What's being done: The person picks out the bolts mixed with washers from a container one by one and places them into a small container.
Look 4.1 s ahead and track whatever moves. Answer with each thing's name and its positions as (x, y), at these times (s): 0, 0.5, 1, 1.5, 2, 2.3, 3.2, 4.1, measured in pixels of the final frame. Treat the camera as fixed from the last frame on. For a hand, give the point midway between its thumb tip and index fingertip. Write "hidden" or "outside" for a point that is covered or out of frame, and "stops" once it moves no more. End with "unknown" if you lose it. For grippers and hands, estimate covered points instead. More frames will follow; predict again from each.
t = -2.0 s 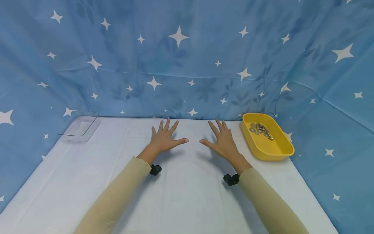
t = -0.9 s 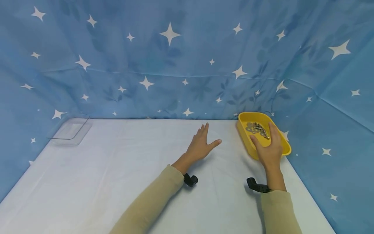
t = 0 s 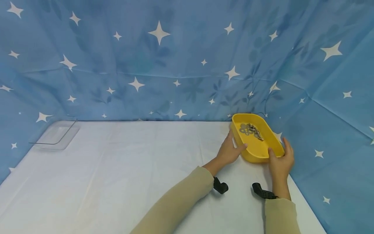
yellow plastic tub: (257, 138) (256, 138) (250, 139) (243, 139) (234, 139) (227, 139) (206, 138) (181, 138)
left hand: (242, 136) (244, 139) (239, 141) (232, 141) (221, 141) (214, 140) (191, 139) (164, 139)
right hand: (282, 143) (282, 145) (272, 146) (263, 145) (253, 144) (246, 145) unknown

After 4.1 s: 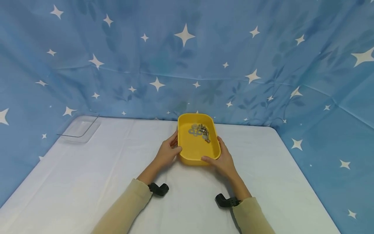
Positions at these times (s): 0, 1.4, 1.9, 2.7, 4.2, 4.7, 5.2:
yellow plastic tub: (198, 138) (172, 136) stops
left hand: (182, 139) (155, 134) (162, 126) (182, 123) (187, 131) (188, 131) (190, 131)
right hand: (213, 146) (188, 143) stops

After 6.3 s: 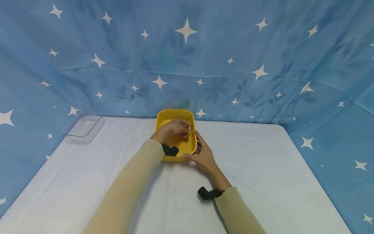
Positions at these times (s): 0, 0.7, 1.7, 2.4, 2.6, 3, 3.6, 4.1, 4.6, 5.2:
small clear square container: (84, 129) (84, 129) (84, 129) (84, 129) (84, 129) (84, 129) (87, 126) (96, 127) (104, 127) (109, 128)
small metal bolt: (189, 129) (171, 123) (139, 118) (109, 114) (100, 115) (94, 117) (96, 120) (106, 121) (116, 123) (116, 122)
left hand: (193, 131) (174, 123) (142, 118) (112, 113) (103, 114) (97, 117) (99, 120) (109, 121) (118, 123) (119, 121)

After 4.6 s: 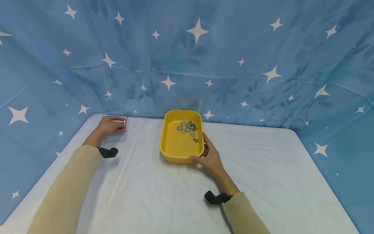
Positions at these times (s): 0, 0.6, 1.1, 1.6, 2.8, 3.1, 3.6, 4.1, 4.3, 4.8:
left hand: (126, 122) (127, 121) (128, 122) (129, 125) (134, 110) (153, 109) (180, 123) (190, 128) (194, 130) (198, 133)

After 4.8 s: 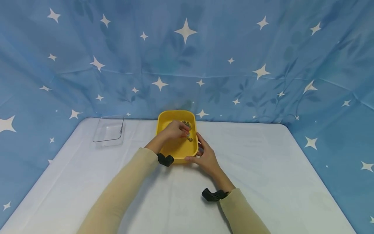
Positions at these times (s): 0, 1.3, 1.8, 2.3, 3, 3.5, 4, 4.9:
small metal bolt: (190, 140) (190, 140) (191, 140) (192, 140) (189, 135) (178, 129) (156, 125) (126, 122)
left hand: (192, 133) (193, 140) (195, 141) (196, 140) (193, 136) (181, 130) (160, 125) (129, 121)

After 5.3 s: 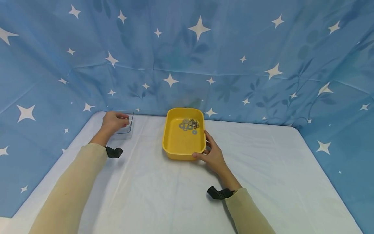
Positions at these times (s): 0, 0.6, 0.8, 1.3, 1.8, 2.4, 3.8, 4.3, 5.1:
small metal bolt: (128, 120) (129, 128) (129, 129) hidden hidden (129, 131) stops
left hand: (130, 120) (130, 130) (130, 131) (131, 131) (132, 130) (137, 113) (189, 117) (191, 124) (196, 124)

